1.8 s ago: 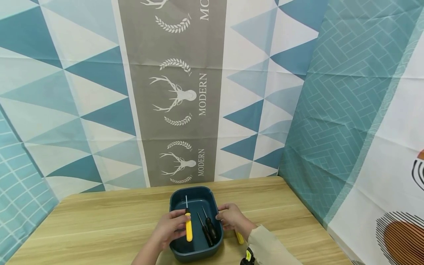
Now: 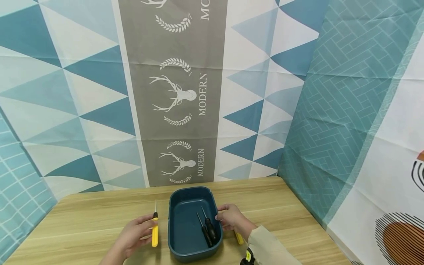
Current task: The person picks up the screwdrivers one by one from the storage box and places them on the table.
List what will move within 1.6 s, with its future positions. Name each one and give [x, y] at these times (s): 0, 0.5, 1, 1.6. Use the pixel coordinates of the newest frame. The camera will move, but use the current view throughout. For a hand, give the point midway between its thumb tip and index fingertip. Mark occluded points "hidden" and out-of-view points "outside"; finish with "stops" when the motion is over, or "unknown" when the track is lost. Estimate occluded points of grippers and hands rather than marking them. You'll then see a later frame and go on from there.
yellow-handled screwdriver: [156, 225] [143, 229] [136, 232] [128, 234]
left hand: [150, 222] [137, 225] [131, 228] [122, 230]

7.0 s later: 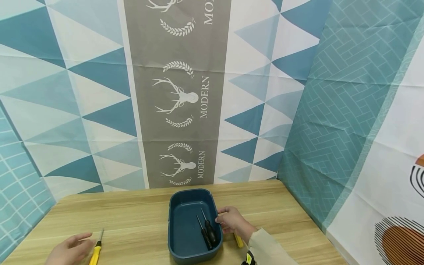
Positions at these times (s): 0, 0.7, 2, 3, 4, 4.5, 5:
left hand: [87, 241] [95, 230] [107, 224] [120, 221] [133, 219] [140, 218] [148, 217]

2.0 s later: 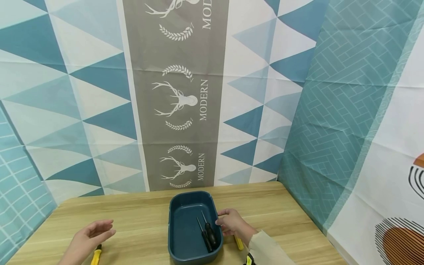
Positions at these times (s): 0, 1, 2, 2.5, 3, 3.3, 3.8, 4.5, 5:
left hand: [107, 227] [120, 223] [133, 221] [140, 220] [148, 219] [153, 218] [160, 216] [164, 218] [171, 216]

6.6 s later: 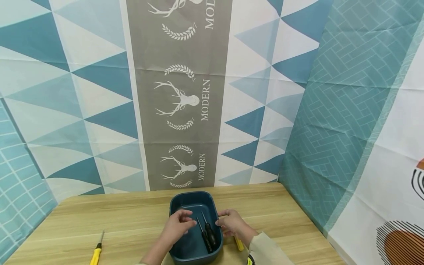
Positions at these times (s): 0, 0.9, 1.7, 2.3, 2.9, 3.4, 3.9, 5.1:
left hand: [189, 220] [195, 224] [198, 231] [201, 237] stops

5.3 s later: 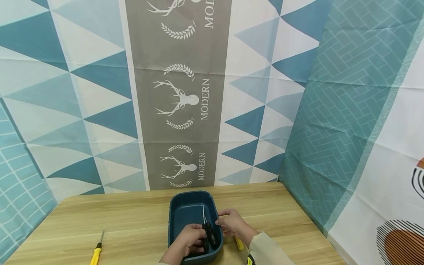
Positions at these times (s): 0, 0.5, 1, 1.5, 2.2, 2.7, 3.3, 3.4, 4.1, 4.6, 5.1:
black-handled screwdriver: [204, 228] [205, 226] [205, 226] [206, 226] [203, 222] [198, 221] [192, 220] [191, 220] [179, 219] [173, 220] [167, 220]
left hand: [201, 237] [202, 233] [201, 236] [203, 236] [199, 232] [194, 230] [187, 228] [185, 228] [174, 227] [167, 228] [161, 229]

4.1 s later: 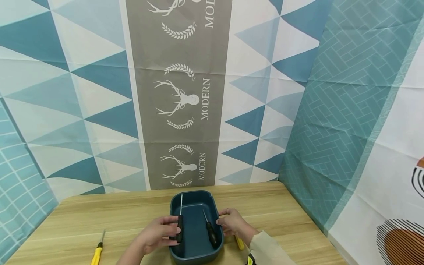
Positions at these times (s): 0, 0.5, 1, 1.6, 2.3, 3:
black-handled screwdriver: [180, 219] [174, 219] [167, 220] [160, 222] [150, 224] [135, 228]
left hand: [174, 227] [168, 227] [162, 229] [154, 230] [143, 233] [128, 237]

